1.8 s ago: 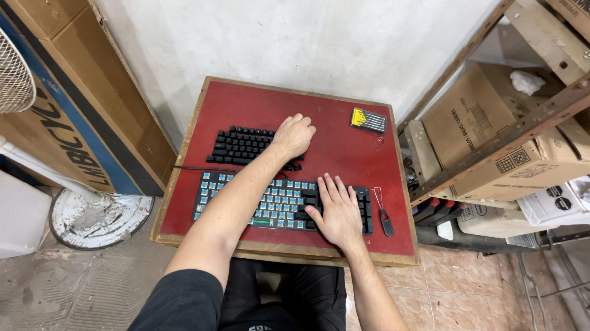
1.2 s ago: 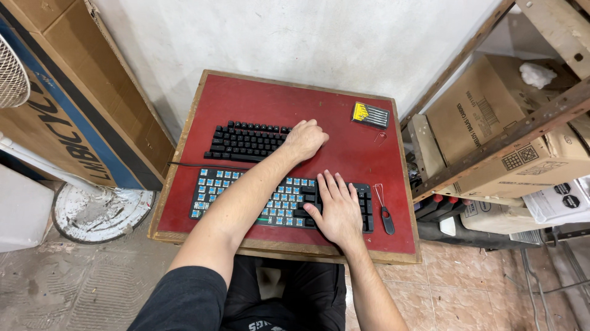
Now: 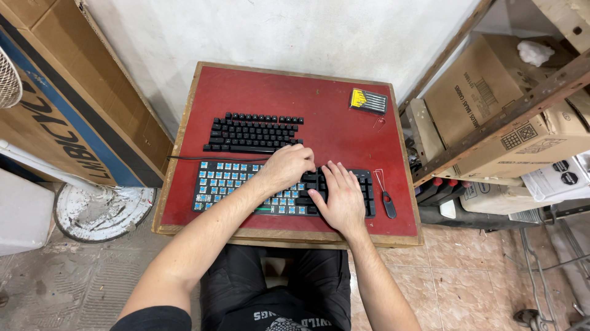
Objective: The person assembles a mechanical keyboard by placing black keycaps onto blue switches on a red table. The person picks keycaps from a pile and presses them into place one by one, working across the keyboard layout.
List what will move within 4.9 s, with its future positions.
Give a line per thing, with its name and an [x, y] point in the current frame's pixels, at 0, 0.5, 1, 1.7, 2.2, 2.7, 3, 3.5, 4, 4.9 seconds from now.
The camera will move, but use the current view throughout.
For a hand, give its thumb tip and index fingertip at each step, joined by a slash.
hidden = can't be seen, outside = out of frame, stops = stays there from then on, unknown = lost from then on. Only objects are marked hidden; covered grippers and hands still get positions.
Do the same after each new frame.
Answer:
black keycap: [301, 120] [301, 120] hidden hidden [308, 160] [305, 171] stops
left hand: [308, 168]/[310, 173] [307, 163]/[309, 169] [298, 121]/[299, 126] [314, 128]/[314, 127] [307, 160]/[306, 158] [305, 172]/[306, 171] [302, 172]/[304, 172] [296, 167]/[302, 168] [285, 125]/[289, 125] [317, 134]/[318, 131]

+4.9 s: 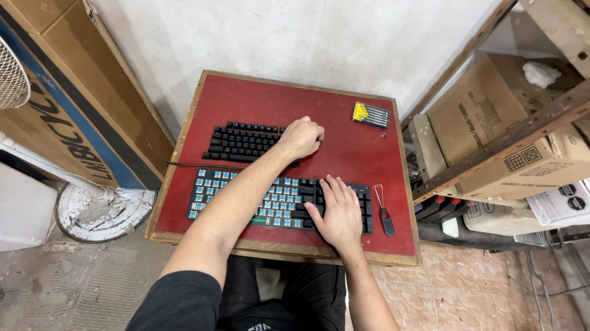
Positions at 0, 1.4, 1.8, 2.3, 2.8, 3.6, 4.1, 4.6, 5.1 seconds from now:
black keycap: [288, 131] [288, 131] [288, 131] hidden hidden hidden [290, 164] [285, 179] [287, 182]
left hand: [317, 145]/[319, 142] [293, 184]/[295, 182] [292, 181]/[293, 179] [289, 131]/[287, 132] [300, 134]/[297, 129] [319, 134]/[317, 131] [290, 169]/[294, 167] [285, 184]/[287, 180] [279, 182]/[285, 182]

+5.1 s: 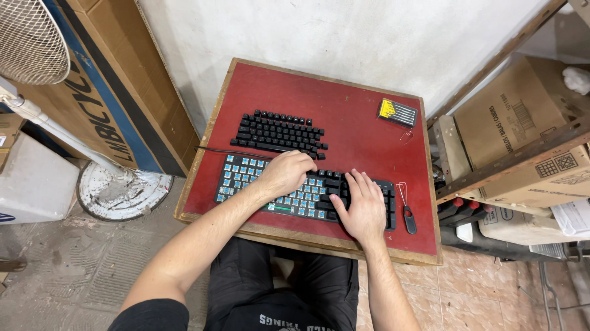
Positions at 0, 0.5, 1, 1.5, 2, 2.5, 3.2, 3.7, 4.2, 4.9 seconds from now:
black keycap: [309, 121] [309, 121] [308, 136] [306, 152] [305, 169] stops
left hand: [304, 171]/[311, 171] [307, 136]/[306, 135] [314, 120]/[309, 119] [316, 121]/[315, 118] [305, 164]/[305, 161] [303, 175]/[302, 173] [291, 166]/[291, 164] [283, 218]/[287, 171] [286, 206]/[287, 174] [285, 204]/[286, 175]

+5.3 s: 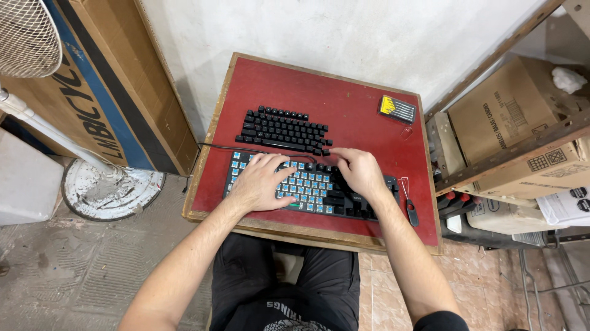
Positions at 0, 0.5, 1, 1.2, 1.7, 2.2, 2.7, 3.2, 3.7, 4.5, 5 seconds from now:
black keycap: [305, 116] [305, 116] [310, 114] [312, 114] [316, 113] [302, 161] stops
left hand: [293, 199]/[294, 170] [300, 149]/[297, 141] [310, 113]/[306, 115] [312, 110]/[308, 110] [314, 118]/[315, 114] [302, 163]/[302, 159] [301, 169]/[301, 168] [295, 161]/[299, 166] [297, 162]/[302, 166] [298, 114]/[298, 116] [308, 115]/[310, 112]
right hand: [341, 160]/[329, 154] [348, 158]/[347, 157] stops

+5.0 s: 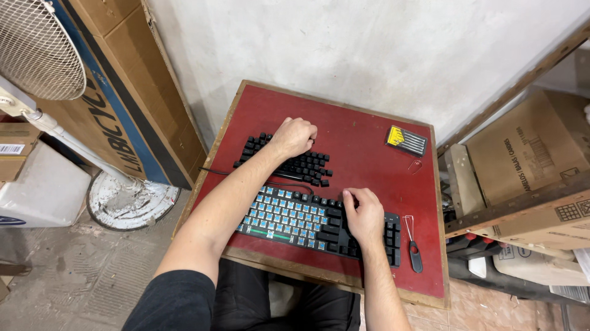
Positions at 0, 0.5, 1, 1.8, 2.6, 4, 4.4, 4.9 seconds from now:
black keycap: hidden [290, 171] [280, 194] [288, 196] stops
left hand: [310, 143]/[312, 139] [296, 176]/[298, 173] [287, 198]/[289, 194] [284, 199]/[293, 195] [287, 200]/[298, 189] [285, 200]/[300, 183] [286, 203]/[301, 199] [290, 197]/[296, 189]

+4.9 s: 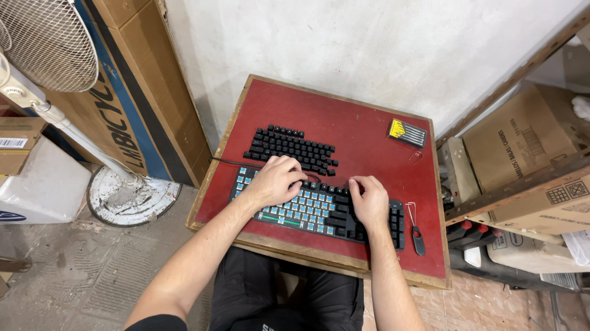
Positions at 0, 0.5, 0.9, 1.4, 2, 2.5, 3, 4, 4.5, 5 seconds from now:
black keycap: [301, 134] [301, 135] [301, 135] [302, 135] [281, 177] [284, 178] [287, 178] stops
black keycap: [295, 132] [295, 132] [295, 132] [295, 132] [295, 132] [295, 132] [295, 132] hidden hidden [282, 154]
left hand: [300, 184]/[305, 177] [298, 133]/[301, 133] [299, 135]/[299, 132] [302, 142]/[305, 137] [287, 184]/[290, 177] [290, 185]/[294, 182] [289, 181]/[288, 181] [296, 128]/[294, 126] [297, 129]/[297, 127] [285, 160]/[285, 156]

